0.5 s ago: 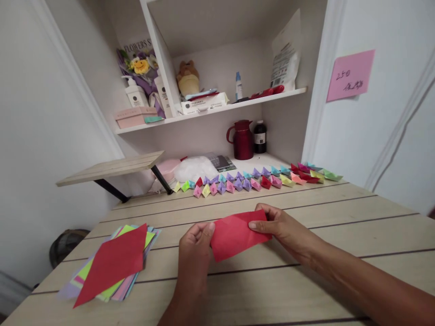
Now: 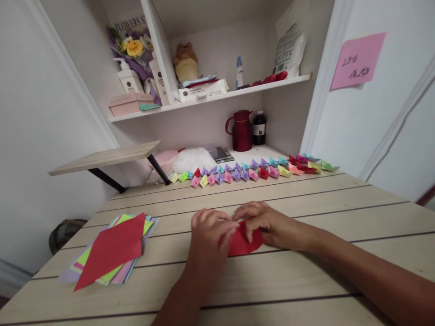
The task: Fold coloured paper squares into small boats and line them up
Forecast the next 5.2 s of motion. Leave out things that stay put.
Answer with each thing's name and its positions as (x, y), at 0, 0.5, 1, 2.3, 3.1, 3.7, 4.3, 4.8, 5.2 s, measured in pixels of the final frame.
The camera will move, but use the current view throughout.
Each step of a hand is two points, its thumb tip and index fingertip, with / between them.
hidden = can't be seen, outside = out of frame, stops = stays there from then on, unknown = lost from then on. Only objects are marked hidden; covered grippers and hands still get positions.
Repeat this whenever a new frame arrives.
red origami paper being folded: (241, 241) (238, 235) (239, 239) (237, 236) (234, 220) (243, 243) (257, 235) (254, 236) (232, 228)
left hand: (231, 230)/(241, 230) (239, 254)/(249, 264) (229, 249)/(246, 236) (232, 258)/(245, 255) (230, 228)/(235, 231) (230, 221)/(233, 228) (207, 212)/(214, 226) (266, 281)/(257, 241) (261, 280)/(245, 238)
right hand: (252, 243)/(254, 249) (252, 227)/(256, 231) (246, 230)/(254, 228) (249, 229)/(241, 221) (243, 213)/(243, 215) (245, 223)/(233, 202) (253, 232)/(260, 235) (252, 231)/(254, 233) (269, 254)/(235, 218)

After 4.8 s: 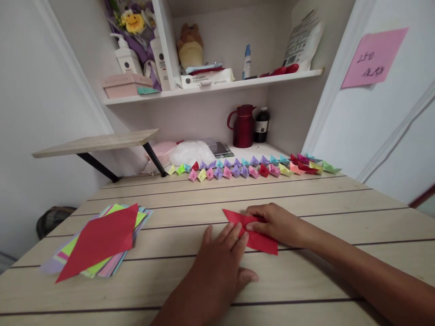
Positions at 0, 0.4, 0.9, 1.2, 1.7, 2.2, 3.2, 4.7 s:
red origami paper being folded: (251, 233) (228, 224) (240, 227) (237, 227) (233, 227) stops
left hand: (262, 279)/(254, 238) (256, 277)/(241, 234) (251, 275)/(243, 237) (229, 254)/(236, 239) (230, 263)/(236, 245) (238, 265)/(245, 242) (229, 260)/(238, 257) (209, 216)/(212, 209)
right hand: (249, 227)/(251, 230) (268, 253)/(233, 214) (249, 232)/(230, 220) (254, 231)/(249, 236) (241, 219)/(243, 219) (248, 213)/(244, 200) (250, 202)/(241, 199) (246, 235)/(247, 226)

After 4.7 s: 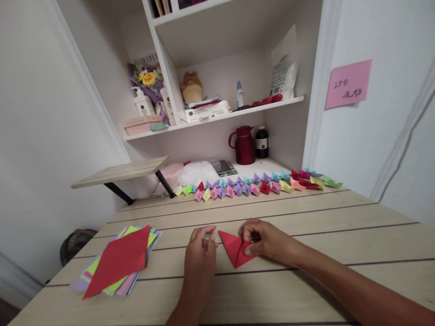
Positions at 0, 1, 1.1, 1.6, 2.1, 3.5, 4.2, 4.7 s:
red origami paper being folded: (235, 248) (233, 224) (231, 223) (249, 240) (247, 239) (250, 251) (252, 263) (249, 255)
left hand: (213, 236)/(216, 229) (233, 229)/(230, 232) (230, 229)/(228, 233) (240, 236)/(238, 246) (234, 231)/(235, 243) (241, 235)/(249, 242) (234, 252)/(240, 241) (231, 239)/(236, 236)
right hand: (248, 255)/(249, 246) (238, 236)/(247, 237) (237, 237)/(243, 235) (237, 233)/(241, 233) (238, 228)/(240, 231) (252, 229)/(239, 213) (253, 253)/(239, 245) (252, 244)/(251, 240)

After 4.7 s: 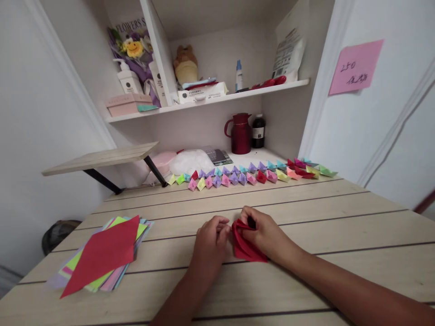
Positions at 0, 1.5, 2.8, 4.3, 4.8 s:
red origami paper being folded: (245, 244) (259, 252) (264, 259) (268, 262) (262, 259)
left hand: (226, 228)/(231, 226) (245, 252)/(251, 239) (247, 262)/(254, 249) (251, 257)/(264, 242) (244, 249)/(242, 220)
right hand: (248, 233)/(247, 229) (267, 243)/(254, 240) (278, 255)/(278, 258) (269, 247)/(278, 250) (263, 248)/(264, 237)

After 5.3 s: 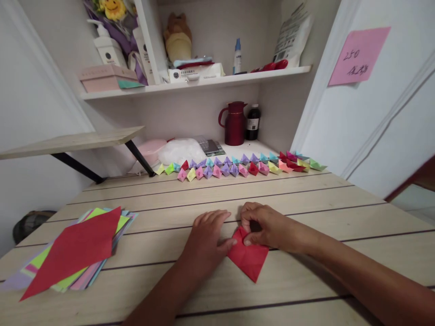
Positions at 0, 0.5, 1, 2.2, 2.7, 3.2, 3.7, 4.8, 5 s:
red origami paper being folded: (248, 255) (247, 260) (246, 259) (238, 223) (239, 218) (220, 241) (231, 250) (222, 243) (221, 242)
left hand: (231, 242)/(232, 215) (232, 244)/(234, 225) (237, 243)/(240, 241) (227, 218)/(224, 227) (231, 221)/(229, 230) (200, 210)/(206, 206) (218, 237)/(230, 236) (212, 245)/(212, 237) (212, 246)/(211, 231)
right hand: (246, 242)/(249, 235) (249, 247)/(242, 236) (246, 242)/(237, 232) (233, 224)/(230, 207) (235, 216)/(238, 219) (226, 246)/(232, 253) (251, 253)/(229, 254) (228, 242)/(232, 244) (224, 241)/(232, 243)

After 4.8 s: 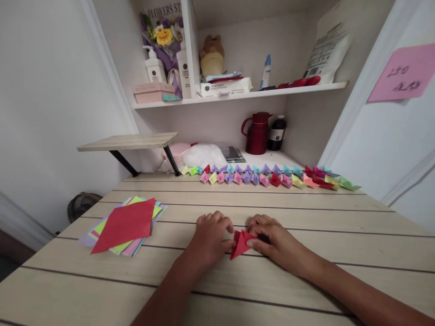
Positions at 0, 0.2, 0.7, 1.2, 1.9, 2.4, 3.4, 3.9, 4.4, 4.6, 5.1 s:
red origami paper being folded: (241, 243) (241, 241) (246, 243) (249, 246) (253, 245) (253, 246) (245, 246) (252, 250) (248, 240) stops
left hand: (232, 243)/(232, 236) (232, 243)/(231, 230) (243, 247)/(237, 236) (246, 256)/(240, 242) (249, 252)/(253, 242) (247, 252)/(253, 242) (246, 256)/(241, 229) (247, 250)/(244, 229) (235, 222)/(239, 228) (230, 216)/(236, 223) (230, 215)/(237, 224)
right hand: (247, 242)/(251, 245) (243, 241)/(251, 244) (245, 244)/(259, 247) (256, 238)/(266, 247) (264, 230)/(262, 230) (269, 254)/(273, 237) (253, 252)/(240, 230) (257, 257)/(255, 245) (249, 242)/(256, 239) (247, 237)/(254, 236) (248, 234)/(253, 240)

